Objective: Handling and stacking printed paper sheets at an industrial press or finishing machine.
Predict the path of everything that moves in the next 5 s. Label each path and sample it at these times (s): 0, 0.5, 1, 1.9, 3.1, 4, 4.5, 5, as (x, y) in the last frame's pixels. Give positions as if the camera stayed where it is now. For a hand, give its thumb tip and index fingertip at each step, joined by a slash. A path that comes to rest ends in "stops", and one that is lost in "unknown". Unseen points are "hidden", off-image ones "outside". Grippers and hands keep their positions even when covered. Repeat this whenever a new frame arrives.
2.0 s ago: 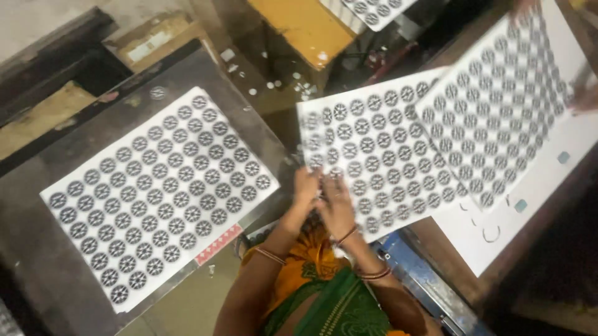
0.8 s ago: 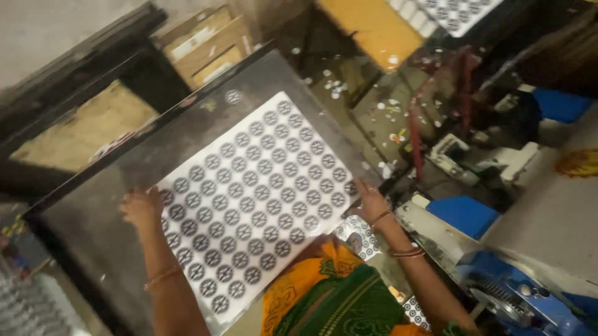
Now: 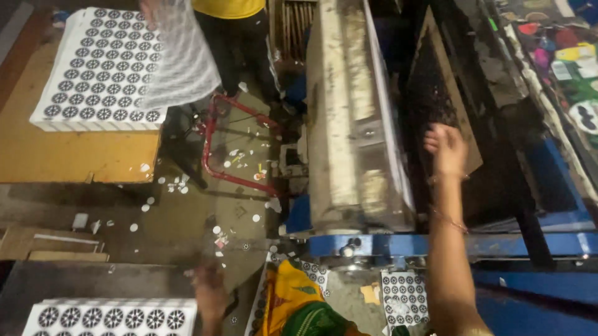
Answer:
white sheet printed with black wheels: hidden (216, 225) outside outside outside hidden hidden hidden
white sheet printed with black wheels: hidden (281, 142) (281, 142) hidden (153, 291) outside outside outside
left hand: (217, 272)/(211, 261) (189, 282)/(194, 284) outside outside outside outside outside (245, 256)/(233, 247)
right hand: (436, 129)/(431, 129) (212, 306)/(208, 284) outside (235, 302)/(233, 283) (205, 311)/(193, 298) (213, 301)/(192, 276) (271, 276)/(269, 271) unknown

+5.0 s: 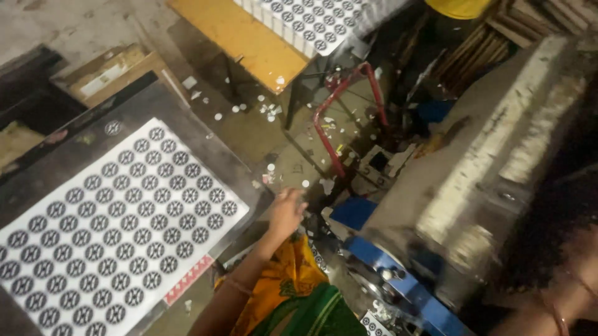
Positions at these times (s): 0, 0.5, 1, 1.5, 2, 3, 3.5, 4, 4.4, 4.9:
white sheet printed with black wheels: hidden (319, 162) (136, 231) (159, 226) (202, 169) (202, 169) hidden hidden hidden hidden
white sheet printed with black wheels: hidden (426, 127) hidden hidden hidden (300, 158) (160, 235) (168, 225) (187, 170) (187, 170)
left hand: (305, 204)/(301, 190) (266, 179)/(262, 175) (45, 268)/(44, 270) (51, 223)/(46, 228) (229, 204)/(226, 195) (226, 187)/(226, 191) (44, 266)/(29, 268) (54, 233)/(45, 231) (183, 184)/(171, 175) (284, 187)/(288, 180)

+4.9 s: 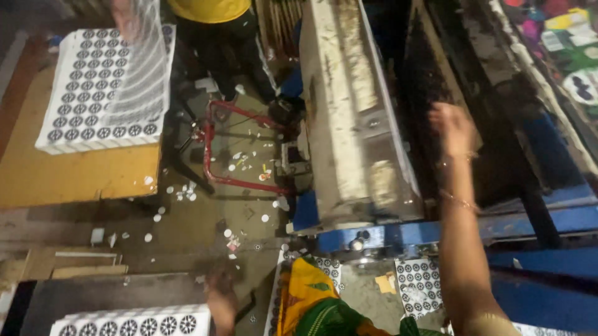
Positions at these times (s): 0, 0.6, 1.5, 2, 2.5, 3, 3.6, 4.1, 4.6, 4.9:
white sheet printed with black wheels: hidden (185, 268) outside outside (133, 326) (133, 326) hidden hidden hidden hidden
white sheet printed with black wheels: hidden (263, 122) hidden hidden hidden (221, 209) outside outside outside outside
left hand: (208, 280)/(204, 274) outside outside outside (230, 258)/(226, 253) (189, 282)/(187, 278) outside outside (191, 296)/(174, 292) (221, 265)/(218, 258)
right hand: (438, 110)/(431, 112) (205, 330)/(191, 311) (220, 320)/(193, 297) (264, 291)/(257, 276) (425, 95)/(421, 95) (212, 295)/(200, 270) outside/(165, 330) (219, 319)/(195, 293) (298, 240)/(296, 242) (466, 100)/(451, 106)

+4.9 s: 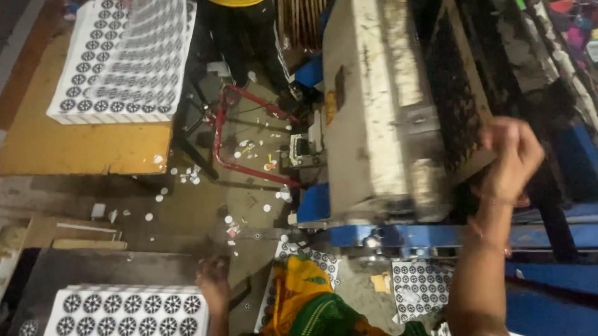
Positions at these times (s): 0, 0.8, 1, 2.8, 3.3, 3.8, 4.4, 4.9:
white sheet printed with black wheels: hidden (139, 315) outside outside outside hidden hidden hidden
white sheet printed with black wheels: hidden (270, 141) (270, 141) (342, 116) outside outside outside (125, 317)
left hand: (221, 263)/(217, 255) outside outside (263, 239)/(253, 229) outside outside outside (204, 260)/(186, 257)
right hand: (494, 125)/(476, 128) (207, 320)/(196, 307) outside (339, 144)/(345, 135) (204, 323)/(189, 315) (228, 312)/(191, 279) (238, 294)/(226, 268) (465, 141)/(460, 145)

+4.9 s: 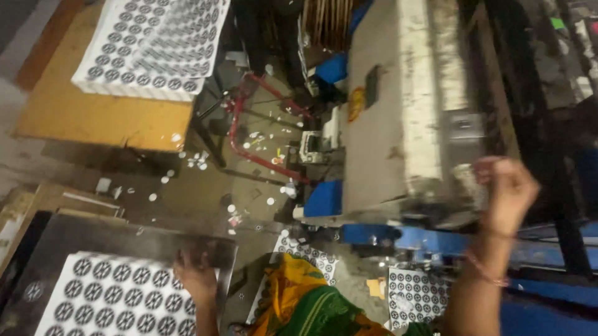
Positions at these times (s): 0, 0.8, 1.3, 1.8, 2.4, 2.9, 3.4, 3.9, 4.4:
white sheet printed with black wheels: hidden (175, 251) outside outside (132, 312) (132, 312) (132, 312) hidden hidden
white sheet printed with black wheels: hidden (316, 102) hidden hidden hidden (372, 139) outside outside outside
left hand: (208, 252)/(191, 246) (142, 318)/(143, 320) outside outside (191, 262)/(179, 254) (286, 223)/(282, 213) outside outside outside
right hand: (485, 167)/(479, 171) (222, 285)/(212, 268) (200, 322)/(179, 311) (231, 288)/(211, 260) (419, 192)/(408, 196) (333, 165)/(347, 144) (212, 300)/(200, 289) (235, 291)/(203, 261) (232, 282)/(218, 251)

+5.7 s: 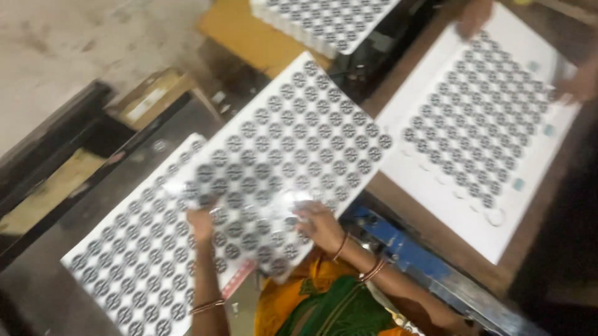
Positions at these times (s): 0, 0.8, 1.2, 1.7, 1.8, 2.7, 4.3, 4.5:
white sheet printed with black wheels: (280, 168) (184, 238) (169, 233) (232, 180) (232, 180) hidden hidden hidden
white sheet printed with black wheels: (478, 117) hidden hidden hidden hidden (181, 242) (232, 187) (232, 187)
white sheet printed with black wheels: hidden hidden hidden hidden hidden (476, 135) hidden (551, 146)
left hand: (217, 201)/(205, 197) (97, 247)/(99, 242) (119, 232)/(102, 230) (288, 193)/(283, 181) (305, 195)/(306, 187) (109, 282)/(102, 278) (242, 199)/(247, 192) (301, 200)/(305, 193)
right hand: (295, 225)/(293, 209) (283, 227)/(280, 196) (280, 233)/(282, 202) outside/(591, 262) outside outside (588, 243)/(596, 225) (513, 178)/(526, 176)

